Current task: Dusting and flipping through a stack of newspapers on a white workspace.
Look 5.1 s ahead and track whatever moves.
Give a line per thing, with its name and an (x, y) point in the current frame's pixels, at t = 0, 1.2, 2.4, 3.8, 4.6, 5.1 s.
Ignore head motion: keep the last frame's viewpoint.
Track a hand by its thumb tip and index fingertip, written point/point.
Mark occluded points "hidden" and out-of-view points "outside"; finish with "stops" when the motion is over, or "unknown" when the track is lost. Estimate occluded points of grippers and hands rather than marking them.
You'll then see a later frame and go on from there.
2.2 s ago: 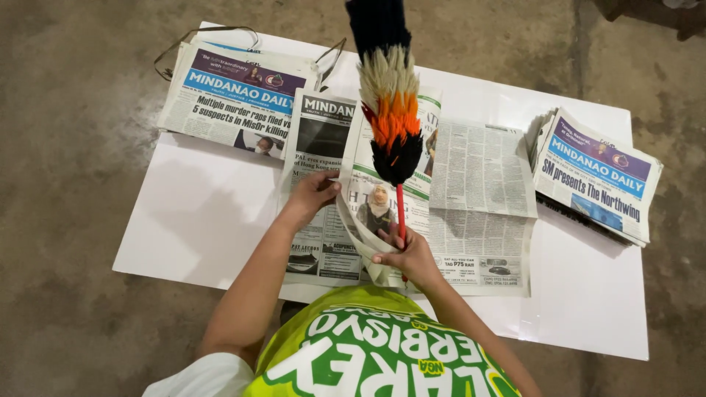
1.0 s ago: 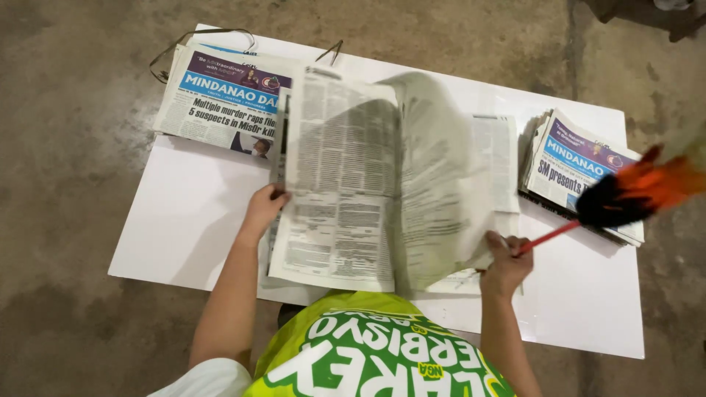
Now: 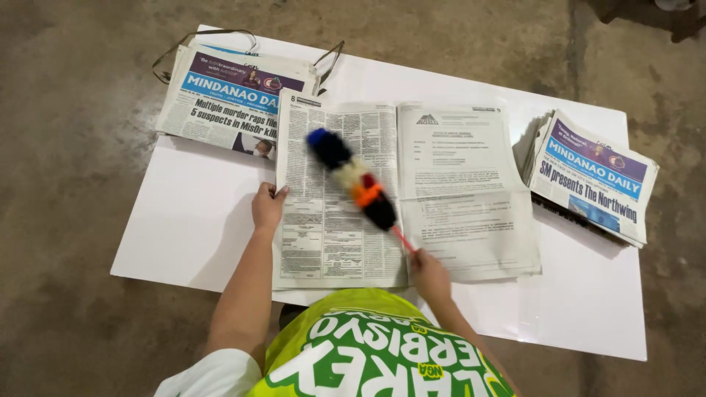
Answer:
multicolored feather duster with red handle: (365, 192) (385, 194) (518, 163) (458, 127) (474, 97) (467, 95)
newspaper with Indian Ambassador headline: (402, 196) (400, 196) (402, 198) (361, 197) stops
left hand: (288, 190)/(277, 194) (281, 191)/(280, 192) (287, 194)/(278, 188) (400, 181)/(387, 141) (425, 199)/(411, 153) (429, 216)/(430, 170)
right hand: (412, 261)/(416, 264) (440, 267)/(436, 250) (473, 254)/(498, 237) (406, 245)/(414, 218) (408, 238)/(448, 241) (410, 235)/(423, 228)

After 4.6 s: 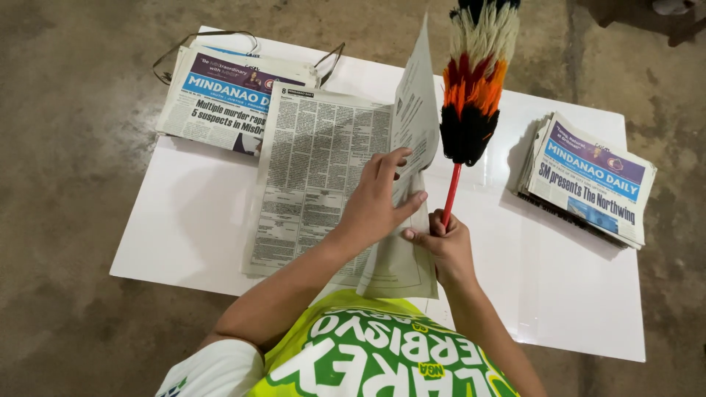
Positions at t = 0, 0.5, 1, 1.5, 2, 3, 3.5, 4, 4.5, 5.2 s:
multicolored feather duster with red handle: (472, 94) (465, 92) (521, 101) (605, 136) (323, 186) (388, 171) (513, 184) (615, 196) (333, 177) (397, 199)
newspaper with Indian Ambassador headline: (359, 190) (360, 188) (363, 190) (381, 188) (383, 189) (389, 184) (388, 187) (408, 189) (385, 179) (384, 197)
left hand: (422, 194)/(408, 148) (426, 211)/(427, 165) (356, 173)/(385, 146) (271, 192)/(256, 177) (273, 192)/(256, 187) (269, 190)/(268, 191) (268, 188)/(266, 190) (296, 195)/(286, 181) (326, 194)/(326, 190) (337, 201)/(327, 201)
right hand: (405, 234)/(445, 237) (408, 231)/(420, 225) (427, 213)/(452, 230) (510, 236)/(534, 248) (379, 255)/(381, 253) (424, 248)/(420, 228) (483, 252)/(496, 260) (489, 241)/(511, 247) (352, 267)/(375, 268) (437, 261)/(436, 246)

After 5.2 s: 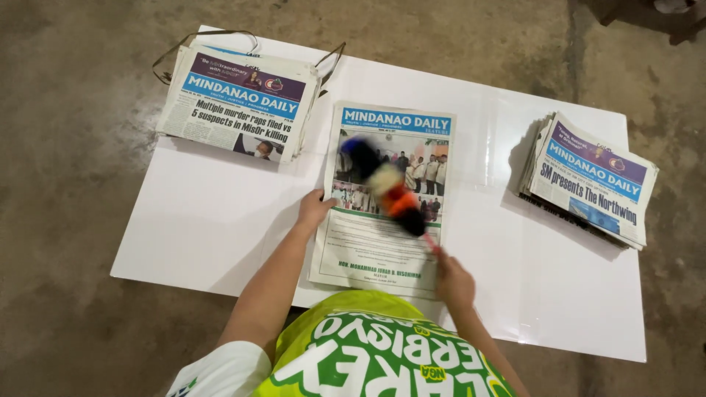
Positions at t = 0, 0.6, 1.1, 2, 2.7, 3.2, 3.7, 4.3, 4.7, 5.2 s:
multicolored feather duster with red handle: (398, 201) (461, 174) (477, 177) (442, 168) (397, 200) (388, 210) (431, 185) (636, 127) (683, 156) (516, 170)
newspaper with Indian Ambassador headline: (385, 198) (382, 204) (359, 144) (383, 188) (379, 217) (382, 218) (390, 216) (502, 145) (566, 143) (596, 171)
left hand: (338, 203)/(328, 203) (335, 205)/(319, 189) (334, 192)/(332, 176) (341, 241)/(341, 229) (344, 214)/(326, 167) (335, 212)/(315, 185) (345, 211)/(342, 192) (428, 164)/(428, 149) (495, 152)/(489, 125) (483, 171)/(485, 162)
right hand: (439, 262)/(438, 248) (468, 241)/(473, 236) (476, 244)/(476, 241) (456, 234)/(460, 228) (440, 253)/(440, 243) (431, 264)/(433, 252) (438, 251)/(438, 253) (557, 210)/(569, 216) (594, 225)/(606, 226) (528, 241)/(520, 235)

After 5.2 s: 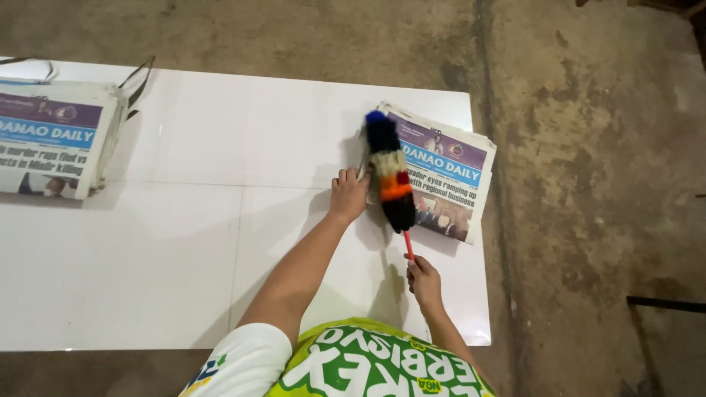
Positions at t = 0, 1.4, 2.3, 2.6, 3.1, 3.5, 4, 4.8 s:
multicolored feather duster with red handle: (395, 187) (310, 214) (243, 258) (325, 210) (254, 161) (237, 141) (408, 221) (224, 251)
newspaper with Multiple murder raps headline: (46, 141) (82, 149) (220, 238) (226, 238) (181, 278) (138, 245) (235, 225) (248, 227)
left hand: (364, 192)/(367, 181) (169, 198)/(161, 183) (195, 255)/(168, 221) (196, 250)/(169, 218) (228, 262)/(227, 255) (213, 266)/(211, 258) (201, 284)/(197, 266) (184, 247)/(188, 247)
right hand: (412, 263)/(406, 257) (310, 285)/(305, 287) (298, 311)/(293, 292) (339, 281)/(345, 267) (221, 265)/(247, 246) (197, 258)/(223, 261) (334, 263)/(351, 274) (275, 306)/(267, 285)

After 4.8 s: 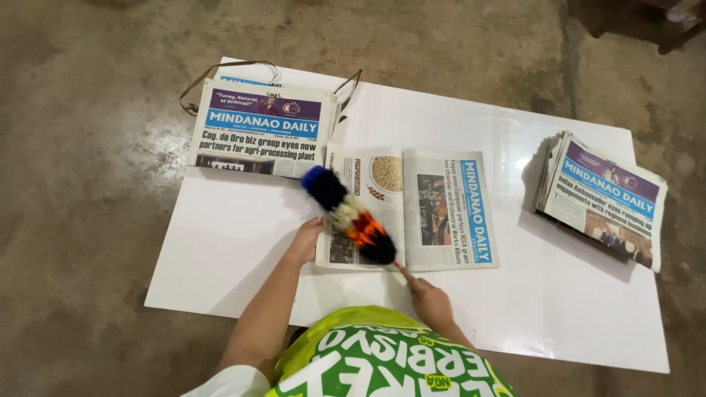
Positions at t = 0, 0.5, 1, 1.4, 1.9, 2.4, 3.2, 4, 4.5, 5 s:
multicolored feather duster with red handle: (365, 230) (469, 202) (498, 210) (601, 197) (407, 227) (393, 204) (478, 200) (462, 176) (572, 192) (486, 176)
newspaper with Multiple murder raps headline: (405, 208) (406, 208) (406, 199) (457, 174) (401, 205) (396, 206) (396, 201) (375, 212) (395, 200) (373, 199)
left hand: (326, 225)/(329, 224) (327, 218)/(332, 219) (335, 202)/(338, 201) (389, 208)/(404, 202) (367, 273)/(370, 271) (362, 284)/(360, 279) (370, 275)/(366, 270) (419, 253)/(415, 246) (310, 177)/(311, 174) (273, 227)/(259, 213)
right hand: (413, 286)/(404, 266) (467, 272)/(473, 254) (495, 280)/(502, 258) (538, 261)/(555, 249) (450, 282)/(446, 272) (432, 256)/(426, 239) (447, 268)/(457, 272) (411, 264)/(437, 267) (495, 252)/(514, 263) (465, 246)/(468, 254)

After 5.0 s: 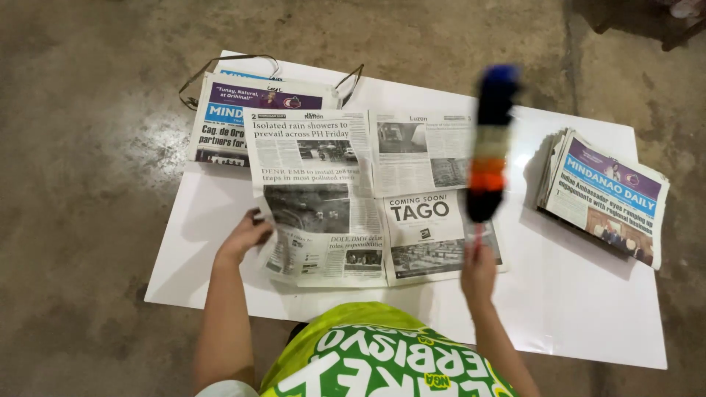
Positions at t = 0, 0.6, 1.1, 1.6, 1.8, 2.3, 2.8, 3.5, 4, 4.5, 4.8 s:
multicolored feather duster with red handle: (487, 175) (448, 188) (403, 181) (536, 200) (530, 203) (557, 199) (580, 165) (385, 141) (419, 146) (437, 198) (538, 208)
newspaper with Multiple murder raps headline: (373, 197) (393, 206) (397, 209) (398, 203) (393, 205) (391, 202) (408, 201) (403, 219) (405, 213) (407, 213) (411, 215)
left hand: (273, 225)/(259, 211) (297, 230)/(280, 218) (287, 219)/(281, 223) (291, 216)/(284, 229) (283, 213)/(277, 223) (285, 208)/(259, 185) (305, 209)/(306, 198) (320, 192)/(328, 185) (303, 202)/(294, 201) (296, 207)/(286, 212) (300, 214)/(289, 217)
right hand: (465, 245)/(469, 253) (463, 254)/(463, 252) (433, 251)/(434, 237) (498, 259)/(515, 268) (495, 270)/(515, 272) (518, 273)/(523, 276) (534, 251)/(541, 261) (354, 271)/(382, 262) (413, 232)/(405, 246) (470, 272)/(467, 242) (514, 269)/(524, 277)

